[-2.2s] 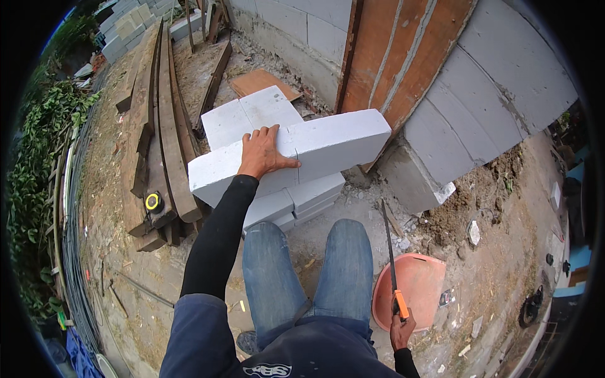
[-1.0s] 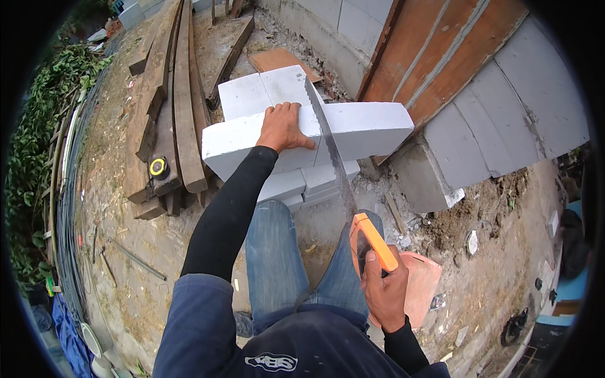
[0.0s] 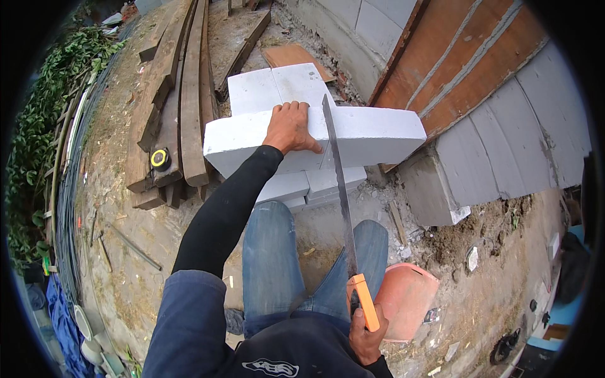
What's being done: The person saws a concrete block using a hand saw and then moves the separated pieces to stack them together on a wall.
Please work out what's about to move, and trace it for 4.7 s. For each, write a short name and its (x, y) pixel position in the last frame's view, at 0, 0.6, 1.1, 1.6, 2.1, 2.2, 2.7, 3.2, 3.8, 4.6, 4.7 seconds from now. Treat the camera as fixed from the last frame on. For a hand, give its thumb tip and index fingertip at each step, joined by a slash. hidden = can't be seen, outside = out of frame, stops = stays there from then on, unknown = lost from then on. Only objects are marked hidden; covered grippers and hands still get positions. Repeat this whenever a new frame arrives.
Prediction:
hand saw with orange handle: (350, 246) (339, 186) (337, 172) (330, 175) (330, 175) (340, 218) (340, 232) (341, 238) (330, 187) (341, 200) (359, 179)
right hand: (357, 300)/(359, 307) (344, 237)/(351, 250) (344, 226)/(351, 240) (341, 225)/(347, 238) (341, 232)/(347, 244) (346, 272)/(352, 281) (347, 280)/(352, 289) (350, 286)/(354, 295) (344, 237)/(348, 249) (335, 239)/(339, 252) (333, 222)/(338, 234)

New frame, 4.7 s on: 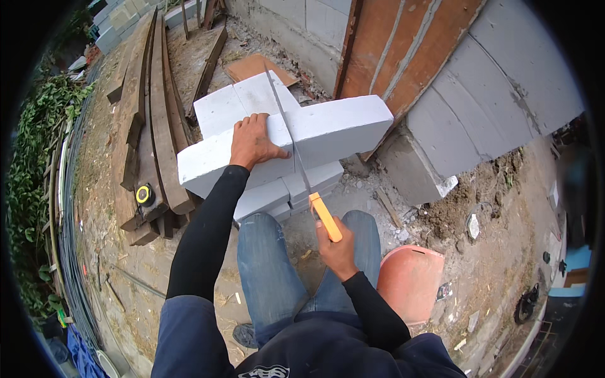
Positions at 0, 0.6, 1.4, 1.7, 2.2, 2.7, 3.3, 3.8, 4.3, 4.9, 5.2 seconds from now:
hand saw with orange handle: (306, 180) (400, 258) (348, 272) stops
large white concrete block: (287, 144) (295, 144) (273, 144) (290, 145) (289, 172) (289, 176) (285, 173) (297, 169) (311, 164) (313, 175) (313, 175)
left hand: (276, 157)/(258, 120) (265, 157)/(244, 108) (200, 141)/(188, 148) (210, 145)/(197, 150) (171, 199)/(165, 199) (184, 186)/(192, 190) (209, 141)/(199, 146) (264, 101)/(243, 101) (277, 101)/(260, 107) (277, 110)/(261, 118) (279, 109)/(263, 113)
right hand: (309, 223)/(318, 234) (379, 319)/(385, 317) (379, 178)/(388, 176) (370, 97)/(390, 105) (386, 125)/(388, 134) (391, 164)/(383, 168) (368, 206)/(365, 214) (361, 245)/(353, 242) (382, 235)/(376, 237) (389, 246)/(382, 250) (383, 251)/(377, 253)

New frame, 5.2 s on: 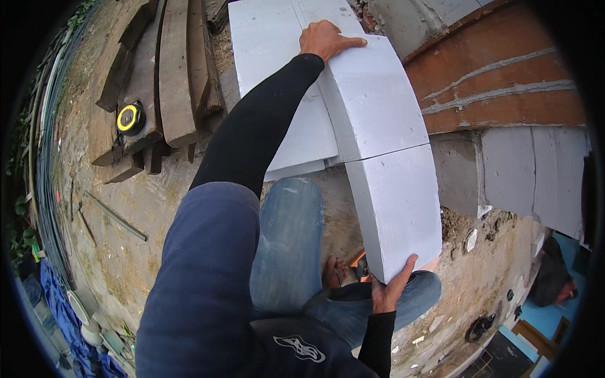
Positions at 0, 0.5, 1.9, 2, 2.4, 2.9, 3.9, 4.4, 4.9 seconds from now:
large white concrete block: (383, 146) (369, 99) (332, 82) (333, 78) (355, 84) (348, 82) stops
smaller white concrete block piece: hidden (385, 211) (428, 279) (432, 279) (427, 285) (410, 272) (408, 258) stops
left hand: (365, 48)/(337, 43) (365, 46)/(337, 39) (339, 37)/(310, 22) (345, 42)/(325, 17) (364, 57)/(350, 22) (356, 126)/(341, 80) (359, 139)/(361, 85) (354, 139)/(359, 90) (346, 139)/(358, 88)
right hand: (417, 258)/(401, 250) (402, 258)/(387, 250) (427, 296)/(454, 295) (424, 298)/(452, 300) (425, 298)/(444, 303) (408, 291)/(421, 297) (405, 267)/(422, 276) stops

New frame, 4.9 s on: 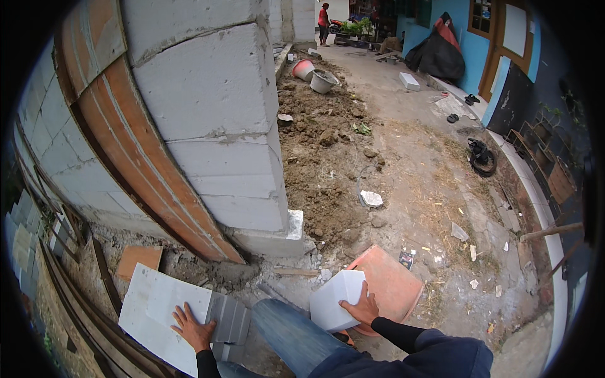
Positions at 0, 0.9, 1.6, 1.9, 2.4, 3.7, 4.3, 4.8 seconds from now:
smaller white concrete block piece: (337, 301) (338, 301) (337, 301) (337, 300) (336, 299) (327, 261) (324, 262) (331, 262)
right hand: (341, 305)/(368, 282) (342, 305)/(368, 283) (342, 305)/(368, 282) (342, 304)/(368, 282) (340, 301)/(364, 277) (323, 257)/(338, 241) (312, 255)/(345, 240) (318, 259)/(350, 238)

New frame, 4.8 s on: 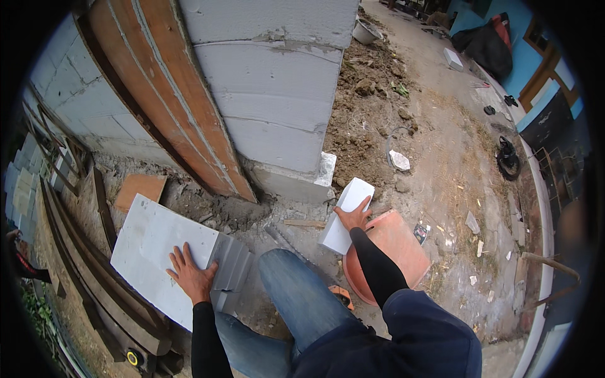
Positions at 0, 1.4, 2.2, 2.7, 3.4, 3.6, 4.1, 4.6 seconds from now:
smaller white concrete block piece: (346, 216) (339, 194) stops
orange plastic scoop: (389, 253) (389, 253) (386, 252) (396, 254) (397, 255) (400, 256) (411, 256) (439, 253)
right hand: (335, 210)/(372, 196) (336, 250)/(343, 242) (340, 263)/(339, 260) (354, 268)/(353, 263) (353, 277)/(354, 267) (365, 281)/(363, 272) (390, 284)/(386, 271) (432, 235)/(447, 229)

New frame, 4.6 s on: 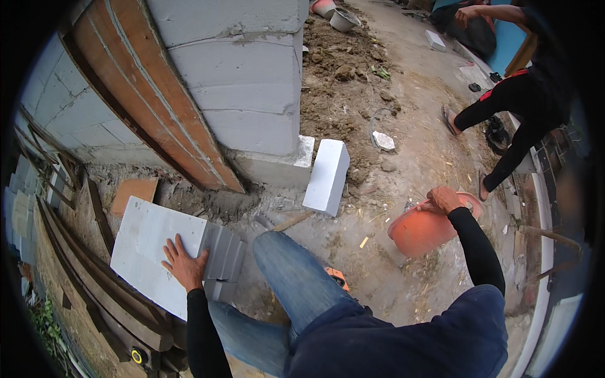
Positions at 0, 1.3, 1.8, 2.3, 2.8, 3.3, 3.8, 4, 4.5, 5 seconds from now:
hand saw with orange handle: (325, 268) (325, 268) (325, 268) (325, 268) (325, 268) (325, 268) (325, 268) (325, 268) (308, 253) (307, 249)
large white concrete block: (175, 238) (175, 238) (175, 238) (175, 238) (175, 238) (173, 240) (191, 243) (189, 240) (196, 234) (199, 246)
orange plastic scoop: (431, 227) (328, 144) (189, 167) (82, 154) (116, 210) stops
left hand: (205, 254)/(176, 236) (212, 251)/(180, 235) (216, 249)/(183, 233) (218, 250)/(185, 233) (217, 248)/(185, 234) (172, 269)/(174, 267) (198, 267)/(206, 260) (201, 263)/(211, 260) (173, 253)/(151, 256) (189, 272)/(165, 283)
right hand: (421, 209)/(436, 202) (416, 88)/(396, 99) (212, 125)/(211, 135) (102, 120)/(110, 123) (174, 197)/(183, 180) (197, 226)/(211, 214) (232, 212)/(236, 212) (222, 237)/(228, 225) (328, 262)/(327, 255) (339, 286)/(337, 282)

